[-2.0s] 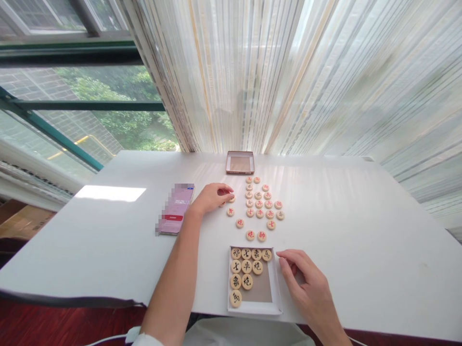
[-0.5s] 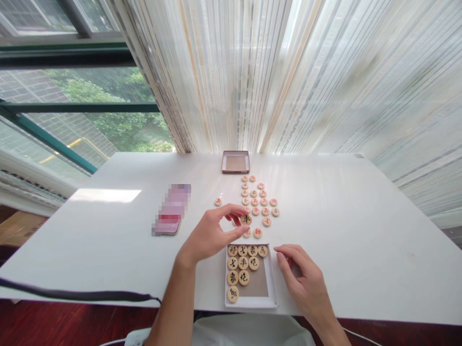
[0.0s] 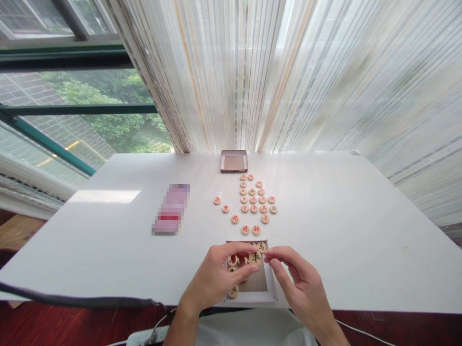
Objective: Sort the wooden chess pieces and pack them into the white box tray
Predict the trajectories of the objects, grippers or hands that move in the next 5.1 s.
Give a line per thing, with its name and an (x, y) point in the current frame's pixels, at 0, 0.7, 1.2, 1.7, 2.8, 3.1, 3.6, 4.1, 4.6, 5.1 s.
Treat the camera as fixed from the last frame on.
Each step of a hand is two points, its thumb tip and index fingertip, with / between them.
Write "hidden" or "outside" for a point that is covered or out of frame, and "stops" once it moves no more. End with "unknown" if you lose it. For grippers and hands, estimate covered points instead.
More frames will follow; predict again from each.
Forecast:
round wooden chess piece with black character: (256, 258) (258, 260) (259, 259) (268, 254) (273, 250) stops
left hand: (257, 267)/(259, 251) (257, 264)/(261, 253) (257, 266)/(258, 252) (234, 250)/(239, 243) (234, 270)/(241, 248) (234, 269)/(241, 249) (231, 277)/(242, 251) (236, 270)/(243, 249) (237, 265)/(244, 246) (237, 260)/(242, 249)
right hand: (274, 263)/(267, 255) (265, 265)/(261, 258) (265, 267)/(260, 255) (274, 259)/(270, 252) (274, 256)/(272, 245) (274, 258)/(273, 245) (275, 257)/(273, 246) (275, 258)/(271, 246) (276, 258)/(272, 252) (280, 254)/(274, 250)

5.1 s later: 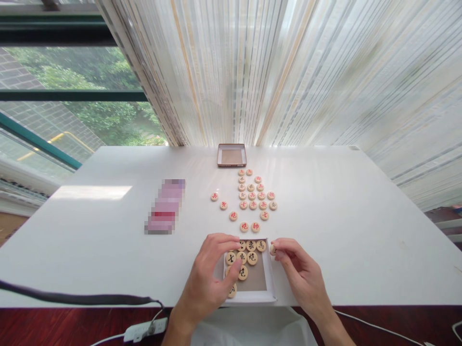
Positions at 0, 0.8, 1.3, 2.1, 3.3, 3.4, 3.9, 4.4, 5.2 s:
round wooden chess piece with black character: (273, 249) (262, 258) (262, 259) (259, 261) (257, 264) (258, 268) (264, 265) (266, 261) (268, 261)
left hand: (236, 259)/(242, 248) (256, 267)/(263, 254) (254, 271)/(263, 265) (252, 270)/(261, 260) (254, 272)/(262, 260) (256, 276)/(264, 262) (239, 271)/(248, 255) (237, 273)/(246, 259) (237, 272)/(245, 259)
right hand: (280, 252)/(274, 247) (268, 266)/(262, 248) (268, 268)/(266, 259) (266, 267)/(260, 260) (266, 266)/(262, 258) (264, 266)/(260, 258) (271, 267)/(262, 262) (267, 265)/(264, 258) (268, 263)/(266, 263)

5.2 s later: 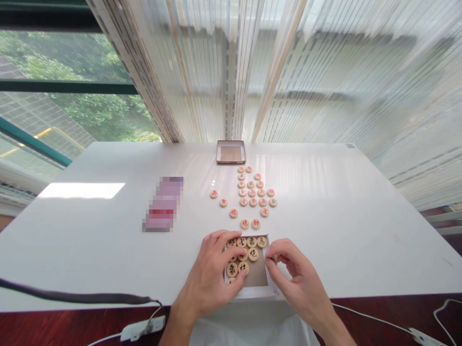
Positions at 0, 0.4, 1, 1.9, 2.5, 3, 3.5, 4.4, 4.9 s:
round wooden chess piece with black character: (269, 258) (263, 259) (255, 266) stops
left hand: (239, 268)/(246, 256) (238, 269)/(247, 255) (239, 268)/(247, 255) (239, 268)/(247, 255) (239, 268)/(248, 255) (240, 270)/(248, 255) (239, 272)/(248, 255) (237, 251)/(239, 237) (228, 206)/(231, 196)
right hand: (270, 259)/(268, 259) (269, 261)/(264, 257) (260, 266)/(257, 269) (262, 269)/(261, 272) (258, 270)/(257, 272) (259, 271)/(259, 267) (258, 272)/(257, 268) (274, 249)/(270, 236) (276, 246)/(270, 238)

